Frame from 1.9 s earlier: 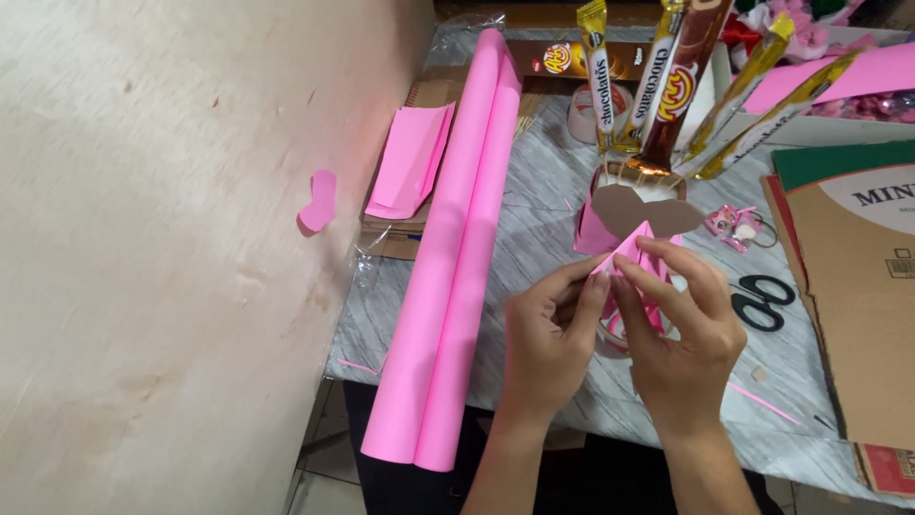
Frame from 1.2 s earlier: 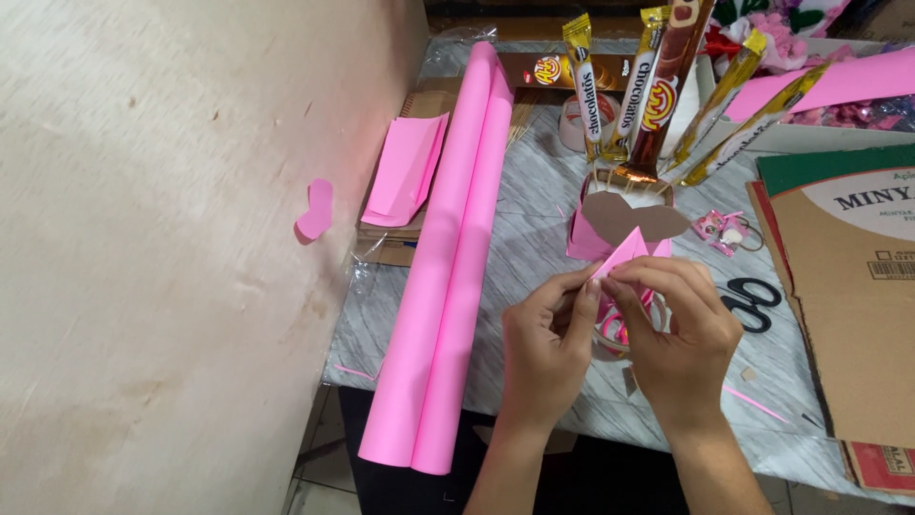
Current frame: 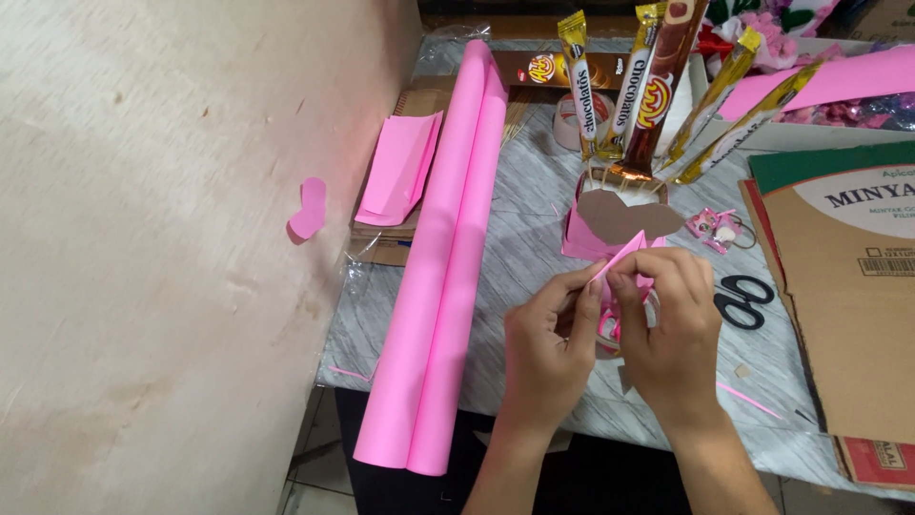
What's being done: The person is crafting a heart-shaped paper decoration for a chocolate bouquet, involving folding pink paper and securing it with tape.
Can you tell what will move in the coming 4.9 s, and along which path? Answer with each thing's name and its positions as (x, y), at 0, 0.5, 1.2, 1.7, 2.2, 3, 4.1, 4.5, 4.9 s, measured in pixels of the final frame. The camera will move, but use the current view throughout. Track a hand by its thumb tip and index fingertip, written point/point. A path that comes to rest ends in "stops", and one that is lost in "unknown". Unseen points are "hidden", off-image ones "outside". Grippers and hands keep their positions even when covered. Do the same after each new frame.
folded pink paper heart: (619, 266) (624, 263) (609, 265) (603, 276) (599, 284) (528, 279) stops
roll of white tape: (612, 329) (612, 329) (612, 329) (612, 329) (612, 329) (634, 310) (678, 308) (663, 298) (672, 289)
left hand: (594, 286)/(606, 266) (593, 283)/(606, 261) (569, 275)/(583, 263) (555, 273)/(568, 262) (552, 276)/(570, 267) (544, 289)/(493, 244) (625, 305)/(623, 286) (605, 282)/(600, 273) (626, 295)/(610, 269)
right hand: (618, 266)/(616, 269) (618, 279)/(615, 283) (618, 298)/(607, 296) (720, 297)/(718, 295) (647, 306)/(640, 276) (677, 313)/(660, 296) (678, 331)/(695, 293) (677, 329)/(681, 307) (691, 300)/(671, 285)

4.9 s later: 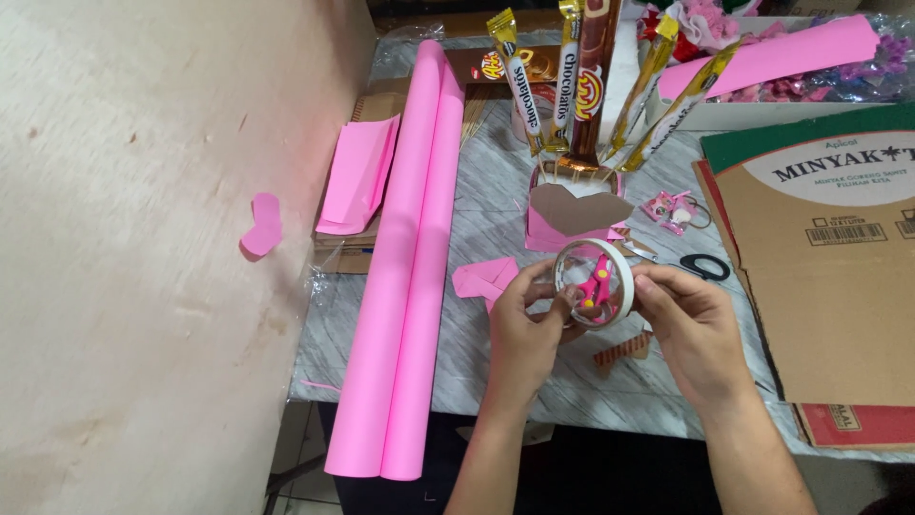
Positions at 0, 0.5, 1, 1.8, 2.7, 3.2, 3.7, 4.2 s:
roll of white tape: (593, 282) (569, 289) (590, 282) (615, 282) (629, 322) (627, 314) (632, 315) (637, 315)
left hand: (579, 285)/(566, 261) (575, 301)/(544, 261) (594, 295)/(561, 230) (625, 311)/(588, 235) (614, 321)/(614, 304) (611, 308)/(595, 305) (617, 307)/(614, 294) (628, 311)/(623, 303)
right hand: (643, 285)/(623, 272) (587, 330)/(581, 295) (629, 285)/(606, 258) (626, 303)/(602, 270) (632, 318)/(617, 252) (615, 304)/(606, 263) (627, 299)/(620, 287) (630, 300)/(618, 287)

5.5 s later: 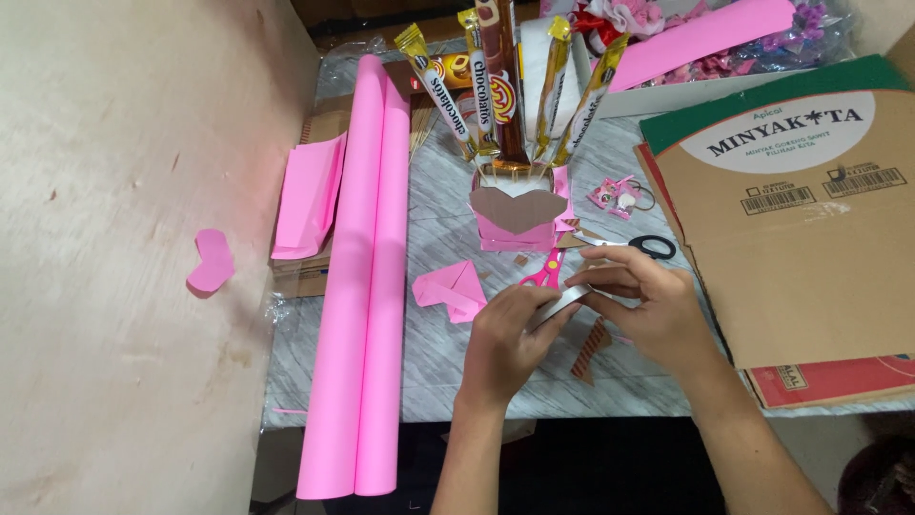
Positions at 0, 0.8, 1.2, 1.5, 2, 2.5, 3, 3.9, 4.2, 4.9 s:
roll of white tape: (559, 308) (584, 311) (588, 304) (592, 299) (602, 284) (602, 287) (602, 291) (606, 297) stops
black-handled scissors: (632, 248) (632, 248) (632, 248) (634, 253) (640, 249) (681, 232) (683, 260) (683, 273) (683, 276) (683, 254)
left hand: (576, 305)/(562, 299) (570, 290)/(573, 292) (590, 294)/(580, 271) (598, 285)/(589, 250) (609, 267)/(599, 225) (614, 269)/(598, 229) (616, 269)/(604, 231) (625, 282)/(622, 232) (625, 284)/(619, 238) (625, 284)/(614, 237)
right hand: (576, 297)/(575, 255) (592, 282)/(581, 265) (585, 285)/(575, 258) (645, 269)/(640, 243) (643, 270)/(650, 250) (679, 274)/(673, 223) (692, 280)/(662, 260) (683, 295)/(654, 273) (690, 291)/(656, 284) (673, 291)/(658, 254)

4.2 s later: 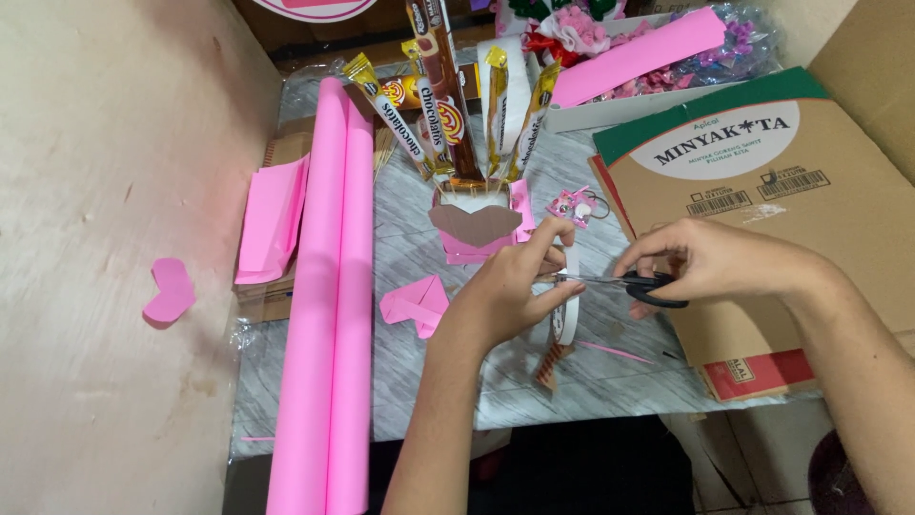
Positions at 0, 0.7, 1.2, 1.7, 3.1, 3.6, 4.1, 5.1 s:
folded pink paper heart: (415, 303) (415, 303) (415, 303) (415, 303) (421, 298) (427, 303) (431, 309) (434, 314)
roll of white tape: (565, 306) (561, 310) (552, 308) hidden (537, 286) stops
black-handled scissors: (629, 283) (627, 263) (592, 290) (546, 291) stops
small strip of white tape: hidden (570, 256) (553, 254) (535, 278) (434, 317) (450, 311) stops
left hand: (579, 292)/(571, 249) (578, 293)/(566, 248) (558, 274)/(548, 244) (477, 283)/(467, 266) (421, 304)/(418, 309) (429, 301)/(425, 306) (427, 296)/(426, 304) (433, 296)/(432, 304)
right hand: (643, 295)/(613, 290) (628, 296)/(613, 261) (590, 274)/(572, 252) (533, 296)/(530, 269) (452, 309)/(449, 291) (468, 308)/(460, 284) stops

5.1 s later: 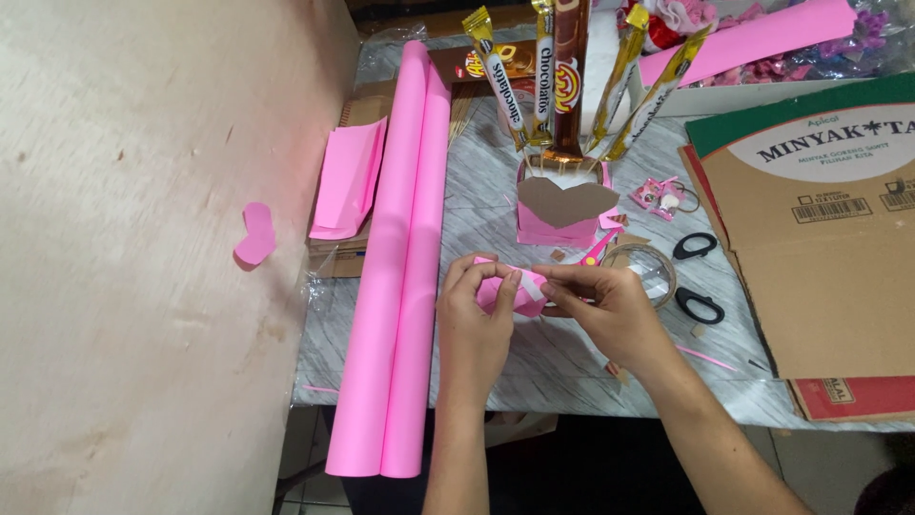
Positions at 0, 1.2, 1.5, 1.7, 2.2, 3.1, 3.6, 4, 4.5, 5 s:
folded pink paper heart: (512, 289) (505, 309) stops
black-handled scissors: (685, 276) (697, 285) (707, 283) (722, 277) (762, 245) (676, 304) (681, 308) (728, 252) (688, 253) (687, 261)
small strip of white tape: (530, 288) (580, 280) (592, 281) (593, 278) (602, 285) (603, 284) (606, 286) (599, 291) (580, 286) (577, 273)
left hand: (516, 270)/(512, 278) (585, 290)/(573, 274) (600, 294)/(587, 273) (602, 289)/(587, 271) (609, 292)/(582, 252) (609, 292)/(580, 247) (617, 296)/(585, 252) (607, 304)/(597, 286) (572, 281)/(575, 281) (571, 277)/(568, 262)
right hand: (541, 291)/(534, 265) (697, 303)/(683, 256) (711, 307)/(694, 281) (717, 294)/(701, 263) (742, 262)/(729, 231) (656, 328)/(632, 291) (668, 327)/(643, 295) (710, 270)/(715, 232) (683, 274)/(704, 258) (691, 278)/(700, 261)

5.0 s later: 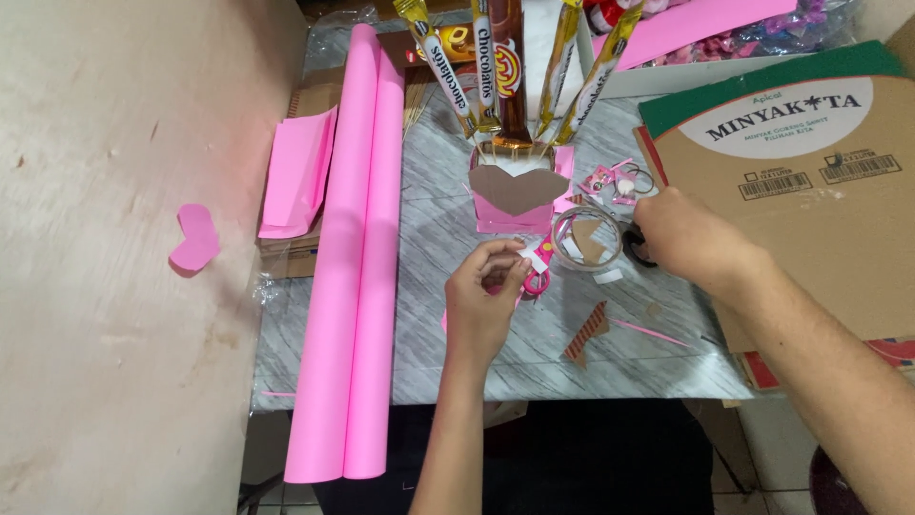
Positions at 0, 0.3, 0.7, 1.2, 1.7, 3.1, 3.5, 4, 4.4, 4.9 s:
folded pink paper heart: (462, 298) (462, 298) (483, 299) (488, 284) (491, 288) (495, 261) (491, 274) (488, 285) (499, 300) (525, 302)
small strip of white tape: (533, 257) (500, 255) (478, 267) (497, 278) (517, 277) hidden hidden hidden hidden hidden
left hand: (528, 262)/(524, 247) (496, 257)/(488, 238) (470, 262)/(468, 257) (491, 268)/(489, 272) (512, 270)/(509, 275) (524, 266)/(517, 260) (518, 271)/(505, 266) (523, 277)/(454, 221) (502, 276)/(490, 257) (521, 280)/(508, 250)
right hand: (647, 256)/(656, 238) (608, 243)/(607, 235) (512, 300)/(512, 277) (530, 286)/(521, 261) (533, 289)/(521, 259) (517, 282)/(526, 253) (522, 286)/(529, 261) (526, 296)/(529, 267) (528, 285)/(520, 260) (530, 276)/(528, 245)

